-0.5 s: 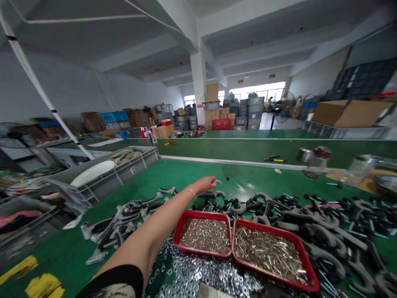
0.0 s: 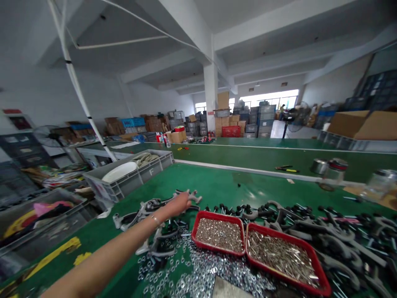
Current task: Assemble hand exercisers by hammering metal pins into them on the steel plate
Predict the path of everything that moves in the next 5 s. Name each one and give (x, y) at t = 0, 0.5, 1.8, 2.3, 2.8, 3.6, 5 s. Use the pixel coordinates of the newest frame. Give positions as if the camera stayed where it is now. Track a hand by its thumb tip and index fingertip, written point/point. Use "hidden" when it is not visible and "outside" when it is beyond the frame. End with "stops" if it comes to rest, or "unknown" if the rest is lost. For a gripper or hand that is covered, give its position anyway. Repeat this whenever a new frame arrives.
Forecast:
grey and black hooked exerciser handle: (188, 199) outside outside outside outside outside outside
left hand: (191, 202)/(191, 202) outside outside (258, 269)/(256, 269) (259, 245)/(260, 249) outside outside/(221, 297)

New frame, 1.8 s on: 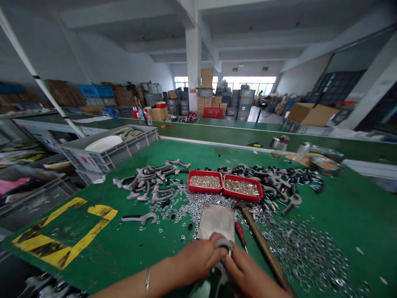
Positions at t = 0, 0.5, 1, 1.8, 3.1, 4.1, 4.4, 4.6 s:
wooden-handled claw hammer: (261, 240) (261, 240) (261, 240) hidden (241, 230) (270, 232) (278, 232) (278, 232)
red-handled screwdriver: (241, 236) (241, 236) (241, 236) (241, 236) hidden (258, 215) (234, 204) (228, 205)
grey exerciser handle with spring: (222, 265) (216, 225) (216, 225) (216, 227) (216, 229) (209, 224) stops
grey and black hooked exerciser handle: (217, 248) (210, 215) (210, 215) (208, 217) (220, 227) stops
left hand: (224, 250)/(226, 245) (230, 191)/(229, 193) (232, 184)/(232, 187) (208, 205)/(208, 207) (216, 231)/(210, 203) (198, 221)/(202, 209) (213, 232)/(212, 217) (213, 232)/(212, 218)
right hand: (222, 252)/(216, 248) (239, 187)/(240, 184) (241, 184)/(238, 185) (226, 212)/(225, 215) (236, 232)/(229, 227) (252, 218)/(254, 215) (229, 203)/(231, 208) (223, 204)/(224, 209)

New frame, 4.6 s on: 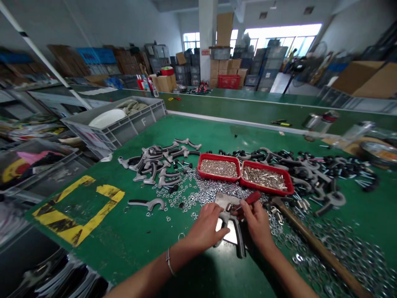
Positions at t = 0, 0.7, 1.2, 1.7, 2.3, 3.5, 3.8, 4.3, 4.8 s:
wooden-handled claw hammer: (310, 240) (310, 240) (310, 240) (310, 240) (310, 240) (299, 223) (287, 239) (272, 238) (270, 239)
red-handled screwdriver: (247, 202) (237, 198) (258, 216) stops
left hand: (226, 230)/(225, 214) (227, 228)/(225, 211) (213, 169)/(214, 170) (217, 170)/(216, 171) (230, 217)/(230, 217) unknown
right hand: (242, 202)/(242, 206) (234, 194)/(235, 205) (253, 185)/(252, 187) (229, 171)/(231, 172) (242, 214)/(240, 217) (300, 231)/(309, 236) (291, 248)/(288, 239) (266, 241)/(263, 243) (265, 244)/(264, 249)

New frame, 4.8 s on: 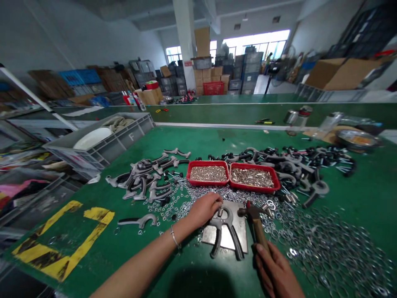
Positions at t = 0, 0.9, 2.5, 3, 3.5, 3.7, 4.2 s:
wooden-handled claw hammer: (262, 238) (263, 233) hidden (266, 270) stops
grey exerciser handle with spring: (218, 231) (218, 231) (121, 267) stops
grey and black hooked exerciser handle: (233, 232) (232, 232) (130, 267) stops
grey and black slotted exerciser handle: hidden hidden (147, 201) (180, 209) (207, 246) (173, 230) (181, 231)
small steel coil spring: hidden hidden hidden hidden hidden (296, 218) (223, 257)
left hand: (221, 203)/(222, 205) (221, 210)/(218, 207) (150, 207)/(153, 203) (176, 214)/(182, 211) (206, 252)/(211, 237) (181, 230)/(184, 229) (177, 230)/(183, 227)
right hand: (256, 244)/(257, 249) (258, 237)/(254, 234) unknown

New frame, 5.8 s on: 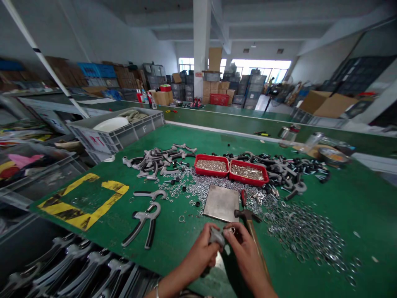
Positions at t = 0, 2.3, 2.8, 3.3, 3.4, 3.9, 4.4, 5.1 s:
grey and black slotted exerciser handle: (216, 238) hidden hidden (229, 213) (223, 209) (230, 209) (230, 210) (222, 214)
grey and black hooked exerciser handle: (297, 190) (299, 189) (305, 189) (310, 200) stops
small steel coil spring: (231, 231) hidden hidden (223, 199) (217, 192) (225, 194) (224, 194) (218, 201)
black-knobbed adjustment bolt: hidden hidden hidden (281, 183) (292, 183) (241, 208) (239, 208) (229, 216)
right hand: (226, 231)/(226, 231) (291, 190)/(286, 191) (278, 187)/(280, 184) (281, 184)/(282, 183) (285, 188)/(286, 187) (243, 216)/(240, 211) (240, 209)/(241, 211) (226, 222)/(229, 218)

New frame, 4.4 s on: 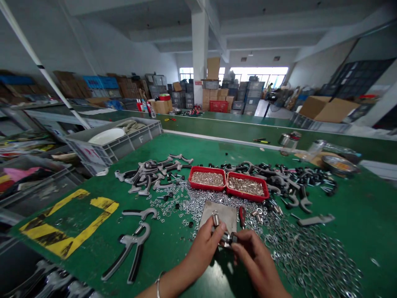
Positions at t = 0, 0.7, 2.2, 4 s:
grey and black slotted exerciser handle: (222, 241) (214, 244) (220, 259) (218, 220)
small steel coil spring: (216, 219) (210, 226) (217, 249) (227, 220)
black-knobbed adjustment bolt: (233, 238) (223, 245) (226, 259) (218, 231)
left hand: (225, 224)/(226, 230) (215, 231)/(217, 237) (225, 246)/(226, 251) (219, 211)/(215, 214)
right hand: (234, 241)/(236, 241) (219, 255)/(223, 248) (230, 246)/(222, 264) unknown

